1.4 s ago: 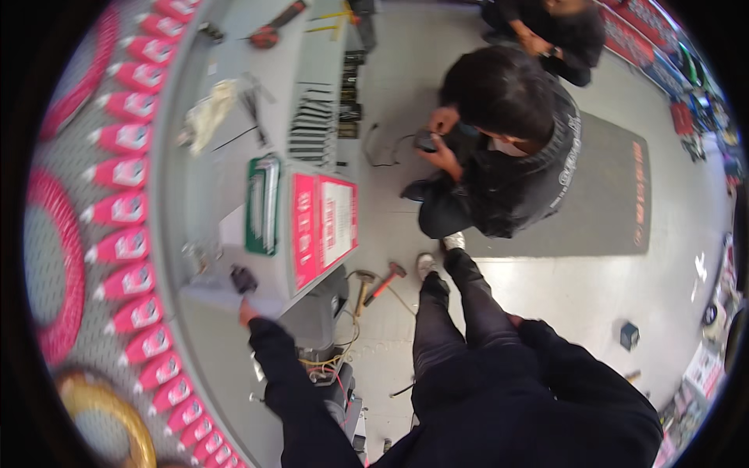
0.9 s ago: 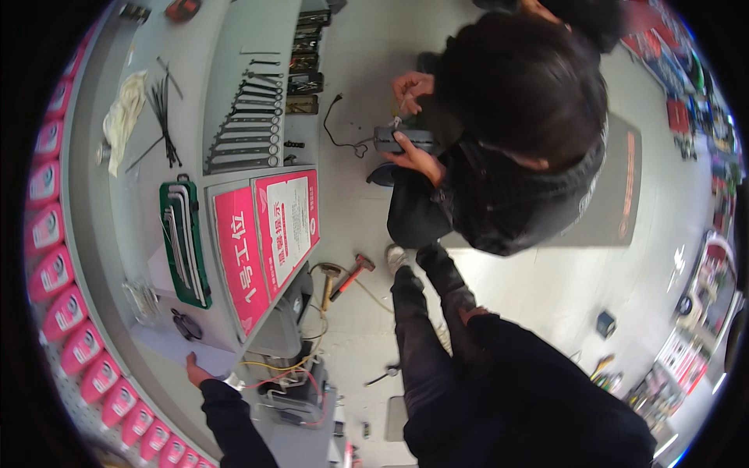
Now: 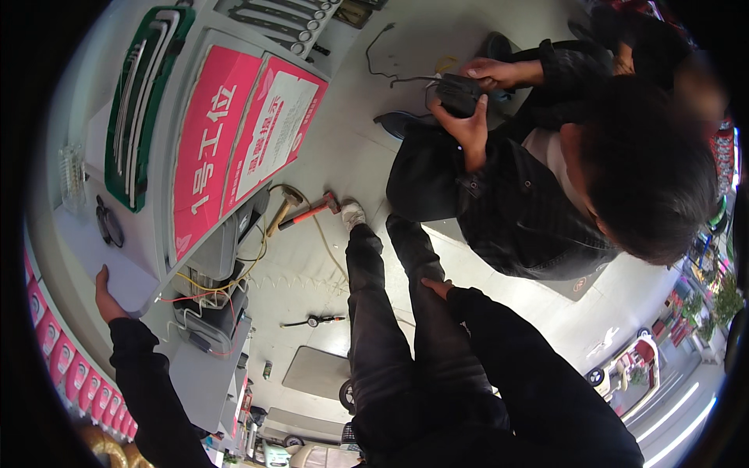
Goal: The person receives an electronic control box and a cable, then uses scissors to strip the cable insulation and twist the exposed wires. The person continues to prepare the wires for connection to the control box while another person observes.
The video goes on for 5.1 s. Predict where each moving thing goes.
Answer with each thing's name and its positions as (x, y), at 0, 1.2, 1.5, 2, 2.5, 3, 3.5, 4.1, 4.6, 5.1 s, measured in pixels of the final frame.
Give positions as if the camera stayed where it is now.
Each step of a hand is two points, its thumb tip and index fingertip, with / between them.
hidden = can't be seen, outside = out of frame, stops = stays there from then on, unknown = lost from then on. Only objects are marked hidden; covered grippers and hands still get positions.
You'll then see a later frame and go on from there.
open black electronic control box: (456, 95) (456, 95) (456, 95) (456, 95) (456, 95) (352, 324) (383, 371) (403, 429) (429, 438) (443, 441)
left hand: (102, 265)/(112, 263) (100, 265)/(113, 261) (102, 256)/(113, 251) (107, 201)/(119, 205) (215, 222)/(196, 218) (327, 309)/(333, 309) (361, 391)/(356, 384) (394, 466)/(388, 447) outside outside
right hand: (419, 279)/(446, 282) (407, 286)/(442, 282) (410, 286)/(436, 284) (430, 358)/(423, 352) (401, 371)/(402, 367) (420, 386)/(422, 379) (426, 367)/(402, 354) (454, 446)/(443, 444) (483, 466)/(470, 460) outside

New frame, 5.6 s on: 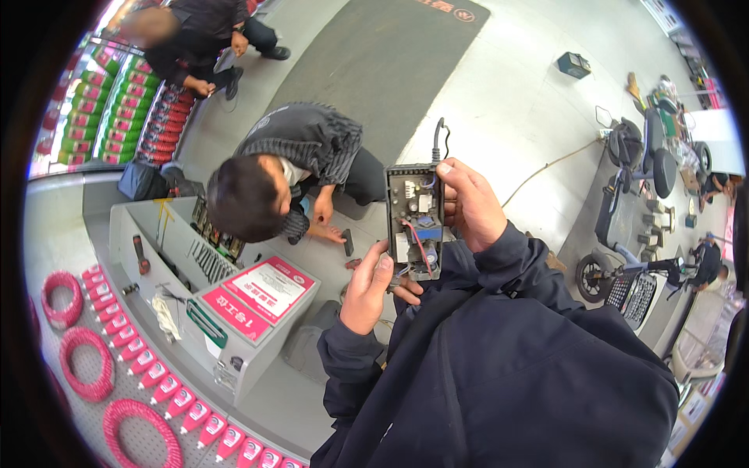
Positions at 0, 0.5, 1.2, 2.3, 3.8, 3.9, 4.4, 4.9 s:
open black electronic control box: (414, 221) (473, 166) (542, 104) (596, 33) (647, 27) (651, 33) (682, 71) (697, 98)
left hand: (385, 253)/(397, 240) (519, 149)/(515, 166) (583, 55)/(584, 78) (650, 32)/(653, 47) unknown
right hand: (441, 164)/(428, 177) (556, 99)/(542, 109) (620, 74)/(610, 78) (665, 80)/(658, 78) (657, 107)/(658, 119) (656, 108)/(657, 119) (666, 103)/(671, 112) (647, 51)/(644, 45)

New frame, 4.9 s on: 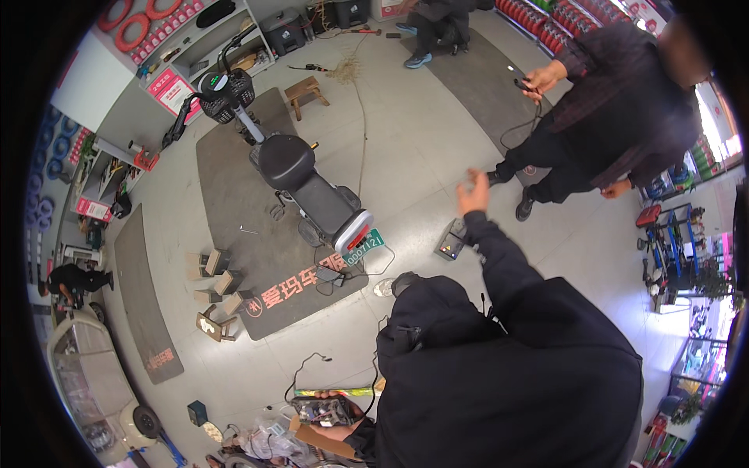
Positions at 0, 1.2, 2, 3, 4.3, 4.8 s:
open black electronic control box: (324, 412) (441, 170) (406, 52) (329, 20) (346, 8) (356, 61)
black cable with connector: (529, 103) (461, 103) (412, 32) (451, 50) (392, 17) (393, 46)
left hand: (307, 420)/(312, 395) (406, 159)/(448, 163) (393, 46)/(404, 55) (325, 12)/(334, 27) (346, 6)/(349, 11) (357, 58)/(356, 62)
right hand: (455, 186)/(466, 170) (466, 125)/(462, 137) (412, 26)/(399, 33) (465, 39)/(459, 38) (392, 18)/(387, 23) (391, 46)/(390, 50)

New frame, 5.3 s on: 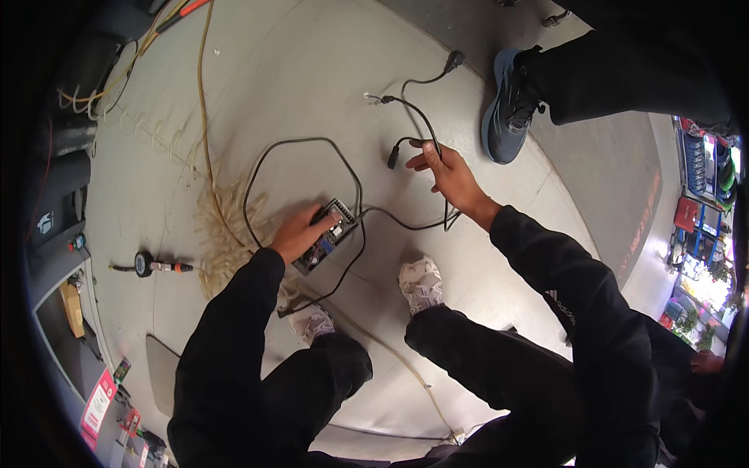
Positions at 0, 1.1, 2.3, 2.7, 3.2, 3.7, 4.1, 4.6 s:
open black electronic control box: (324, 236) (323, 209) (321, 208) (326, 208) (340, 220) (338, 219) (341, 224) (347, 222)
black cable with connector: (435, 145) (484, 100) (471, 202) (469, 167) (465, 191) stops
left hand: (335, 218)/(327, 215) (332, 222)/(314, 183) (323, 237)/(314, 184) (336, 225)/(313, 178) (344, 235)/(330, 206) (341, 233)/(329, 206) (345, 231)/(347, 217) (349, 223)/(352, 217)
right hand: (425, 141)/(415, 145) (406, 197)/(398, 175) (453, 180)/(452, 177) (359, 204)/(355, 193) (368, 229)/(374, 223) (363, 223)/(363, 216) (366, 219)/(363, 215) (374, 221)/(367, 213)

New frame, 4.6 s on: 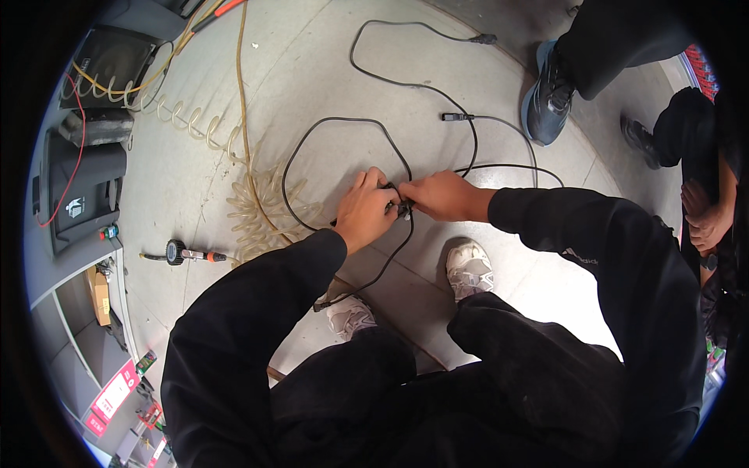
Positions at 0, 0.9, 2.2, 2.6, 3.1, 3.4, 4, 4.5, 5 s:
open black electronic control box: (391, 208) (388, 215) (395, 210) (368, 212) (368, 211) (371, 205) (365, 213) stops
green and yellow scissors: hidden hidden (430, 38) (430, 38) (424, 83) (454, 88) (473, 78) (523, 191) (478, 218)
left hand: (393, 210)/(396, 203) (388, 210)/(392, 207) (400, 215)/(395, 208) (386, 199)/(379, 195) (369, 212)/(367, 190) (372, 220)/(366, 185) (366, 186)/(402, 180) (375, 179)/(393, 174) (377, 174)/(382, 173)
right hand: (419, 208)/(411, 199) (411, 210)/(412, 202) (424, 195)/(416, 190) (486, 94)/(482, 82) (461, 82)/(439, 64) (467, 90)/(458, 66) (419, 102)/(443, 53) (489, 199)/(507, 183) (469, 211)/(469, 241)

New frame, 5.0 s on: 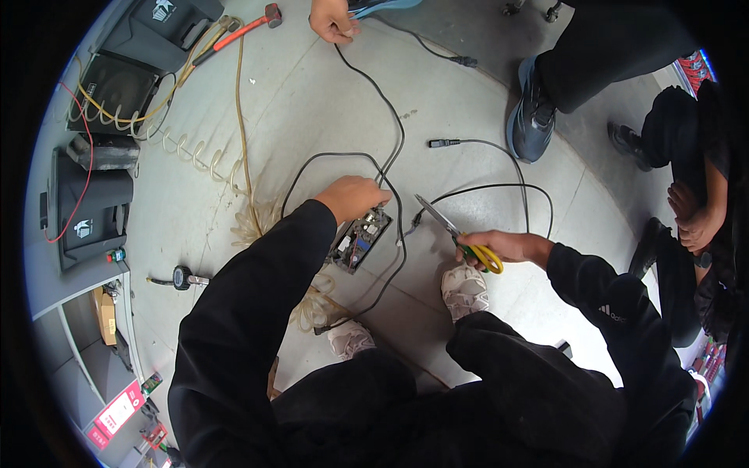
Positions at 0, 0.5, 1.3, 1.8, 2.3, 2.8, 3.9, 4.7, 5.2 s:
green and yellow scissors: (463, 240) (453, 229) (424, 227) (426, 225) (435, 230) (495, 207) (490, 221) (437, 213) (430, 214)
left hand: (370, 203)/(376, 202) (366, 195)/(373, 195) (374, 194)/(376, 195) (375, 192)/(376, 194) (377, 188)/(381, 189) (345, 180)/(357, 174) (319, 185)/(317, 181) (389, 207)/(374, 204) (389, 207)/(378, 205)
right hand: (458, 234)/(461, 262) (455, 248)/(460, 239) (418, 247)/(444, 235) (426, 244)/(446, 232) (429, 241)/(440, 229) (497, 218)/(509, 208) (502, 229)/(502, 214) (425, 217)/(441, 232) (418, 219)/(442, 234)

